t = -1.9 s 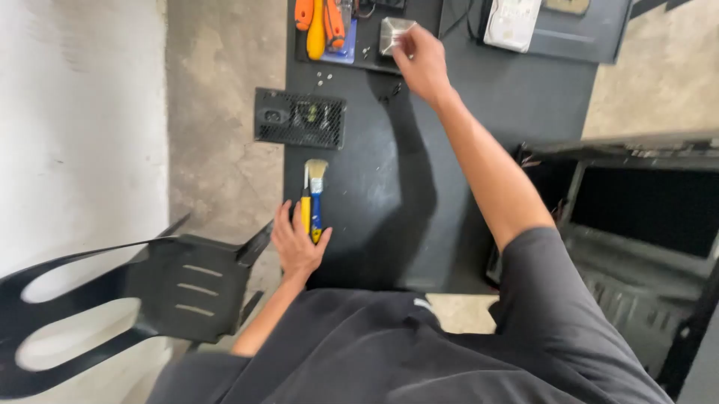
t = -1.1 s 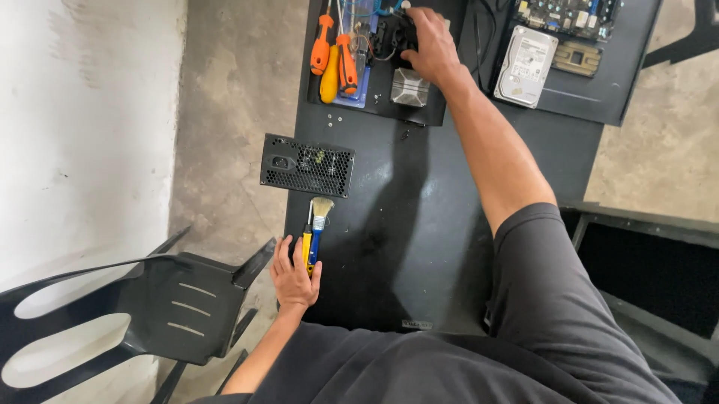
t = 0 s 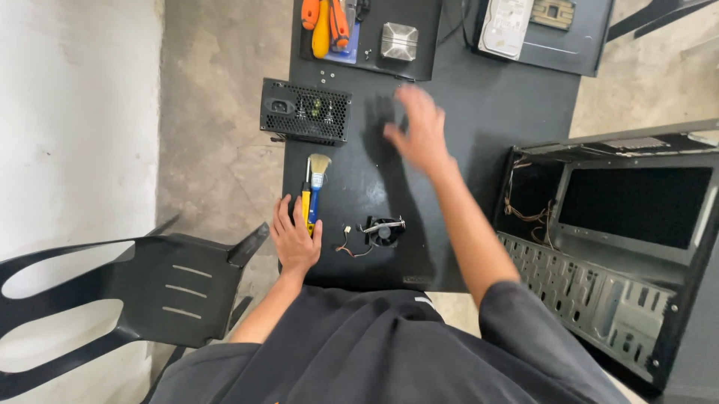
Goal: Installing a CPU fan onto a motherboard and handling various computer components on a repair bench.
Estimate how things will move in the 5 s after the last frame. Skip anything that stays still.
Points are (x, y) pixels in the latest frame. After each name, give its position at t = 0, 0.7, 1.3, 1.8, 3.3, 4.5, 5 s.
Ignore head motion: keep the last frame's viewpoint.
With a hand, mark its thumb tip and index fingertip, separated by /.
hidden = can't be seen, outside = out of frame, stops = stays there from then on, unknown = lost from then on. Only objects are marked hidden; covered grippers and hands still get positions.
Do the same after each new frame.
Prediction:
silver finned heatsink: (399, 42) (398, 42) (373, 186) stops
black plastic bracket: hidden hidden hidden hidden (436, 231) (441, 245) (441, 245)
black plastic bracket: hidden hidden hidden hidden (428, 234) (433, 246) (433, 252)
left hand: (320, 220)/(299, 198) (318, 218)/(297, 197) (317, 218)/(296, 198) (315, 221)/(296, 200) (328, 226)/(303, 202) (378, 248)/(377, 221) (367, 251)/(374, 223)
right hand: (386, 129)/(397, 93) (397, 67)/(409, 31) (374, 211)/(376, 165) (365, 16)/outside (442, 231)/(447, 225) (437, 253)/(458, 245) (378, 195)/(389, 153)

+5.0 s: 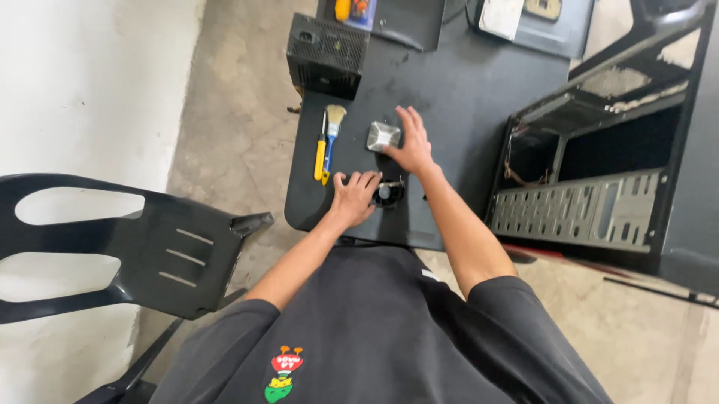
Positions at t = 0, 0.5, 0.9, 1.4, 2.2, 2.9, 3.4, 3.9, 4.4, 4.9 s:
silver finned heatsink: (384, 137) (383, 163) (381, 166) (381, 164) stops
metal heatsink retention clip: (391, 184) (391, 184) (391, 184) (391, 184) (391, 184) (391, 184) (391, 184) (388, 188) (388, 185) (381, 159)
black plastic bracket: (443, 195) (443, 195) (443, 195) (443, 195) (426, 191) (431, 190) (421, 180) (412, 168) (420, 162) (420, 162)
black plastic bracket: (434, 201) (434, 202) (434, 202) (431, 200) (425, 196) (431, 197) (410, 195) (413, 184) stops
left hand: (371, 206)/(379, 175) (369, 214)/(375, 183) (375, 184)/(374, 160) (370, 173)/(378, 150) (370, 174)/(380, 151) (383, 195)/(383, 167) (385, 199)/(385, 168) (379, 191)/(373, 161) (379, 187)/(373, 186) (373, 158)/(365, 154)
right hand: (384, 149)/(396, 107) (381, 182)/(385, 149) (380, 183)/(387, 147) (381, 183)/(381, 151) (423, 196)/(430, 192) (429, 193)/(434, 187) (415, 173)/(420, 174) (421, 174)/(429, 160) (401, 191)/(402, 182) (398, 162)/(398, 159)

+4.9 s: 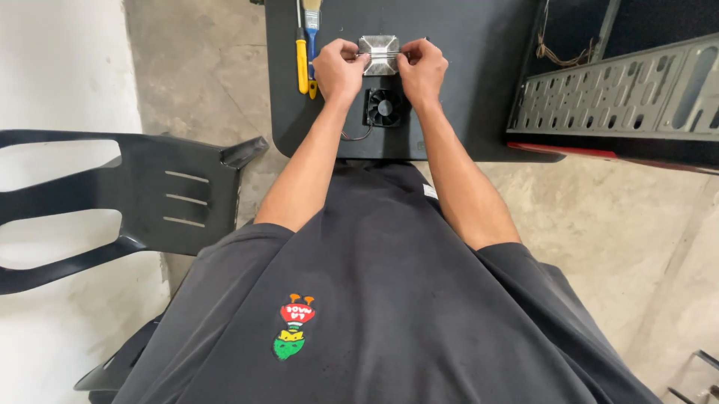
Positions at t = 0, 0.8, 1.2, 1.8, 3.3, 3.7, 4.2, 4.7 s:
silver finned heatsink: (379, 55) (379, 62) (380, 66) (380, 73) (380, 72) (377, 69) (377, 69) (362, 71)
black CPU fan with cable: (384, 108) (384, 108) (384, 108) (384, 108) (386, 114) (382, 116) (381, 108) (374, 81)
metal heatsink retention clip: (380, 54) (379, 62) (381, 67) (381, 75) (383, 74) (379, 72) (379, 72) (368, 70)
left hand: (369, 54)/(358, 50) (369, 60)/(357, 58) (371, 62)/(362, 58) (368, 70)/(356, 70) (369, 69)/(359, 62) (363, 64)/(348, 47) (335, 91)/(339, 76) (372, 105)/(355, 27)
right hand: (402, 56)/(401, 51) (400, 61)/(399, 60) (399, 62)/(400, 62) (398, 72)/(399, 72) (392, 139)/(402, 104) (385, 139)/(391, 106) (383, 131)/(386, 100) (379, 103)/(384, 73)

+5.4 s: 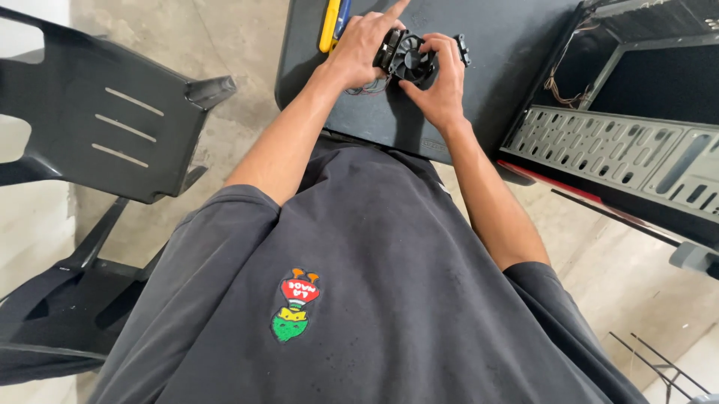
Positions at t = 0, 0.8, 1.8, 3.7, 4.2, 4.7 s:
silver finned heatsink: (398, 54) (397, 53) outside outside outside (639, 4)
black CPU fan with cable: (412, 59) (410, 58) outside outside outside outside
left hand: (388, 70)/(410, 1) (395, 69)/(416, 3) outside outside outside (673, 108)/outside

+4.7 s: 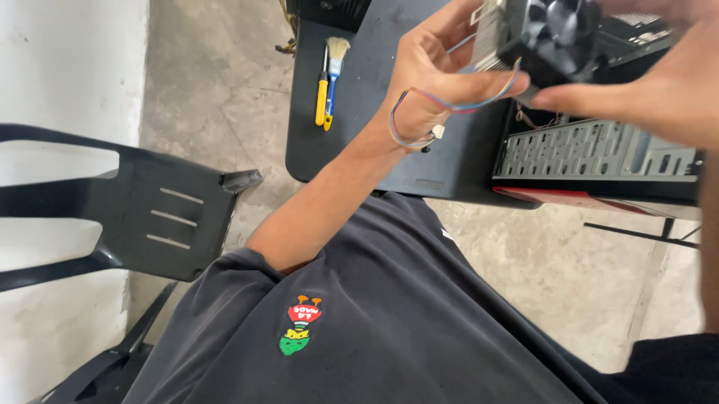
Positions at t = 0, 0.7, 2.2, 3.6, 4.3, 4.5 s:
silver finned heatsink: (492, 36) (397, 99) hidden hidden hidden hidden
black CPU fan with cable: (553, 34) (421, 97) (383, 129) stops
metal heatsink retention clip: (481, 16) (391, 94) hidden hidden hidden hidden
yellow-handled screwdriver: (322, 91) (322, 91) (322, 91) (314, 80) (418, 97) (406, 105)
left hand: (524, 86)/(515, 3) (385, 94)/(403, 76) (381, 152)/(384, 102) (313, 85)/(309, 75) (380, 149)/(363, 85) (380, 142)/(363, 85)
right hand: (535, 92)/(577, 9) (418, 127)/(438, 71) (379, 149)/(388, 110) (379, 147)/(384, 136) (426, 100)/(419, 92) (412, 109)/(408, 99)

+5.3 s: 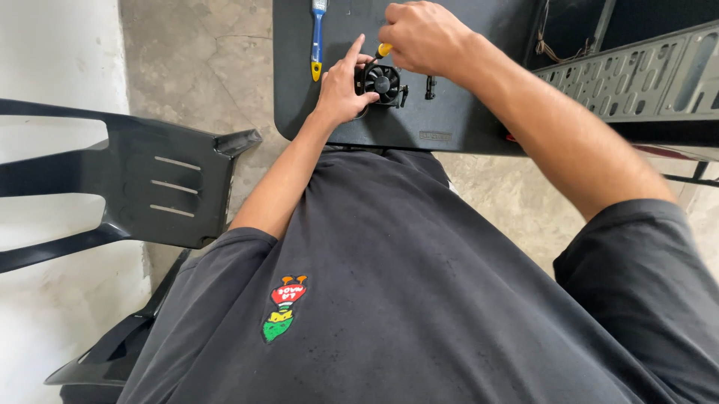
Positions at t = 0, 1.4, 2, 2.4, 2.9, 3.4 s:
left hand: (380, 98)/(363, 35) (382, 111)/(372, 57) (377, 108)/(375, 63) (378, 108)/(372, 63) (376, 106)/(372, 56) (380, 107)/(372, 66)
right hand: (399, 46)/(399, 44) (381, 51)/(383, 45) (376, 54)/(378, 45) (372, 50)/(373, 57) (372, 74)/(383, 37) (381, 57)/(393, 54)

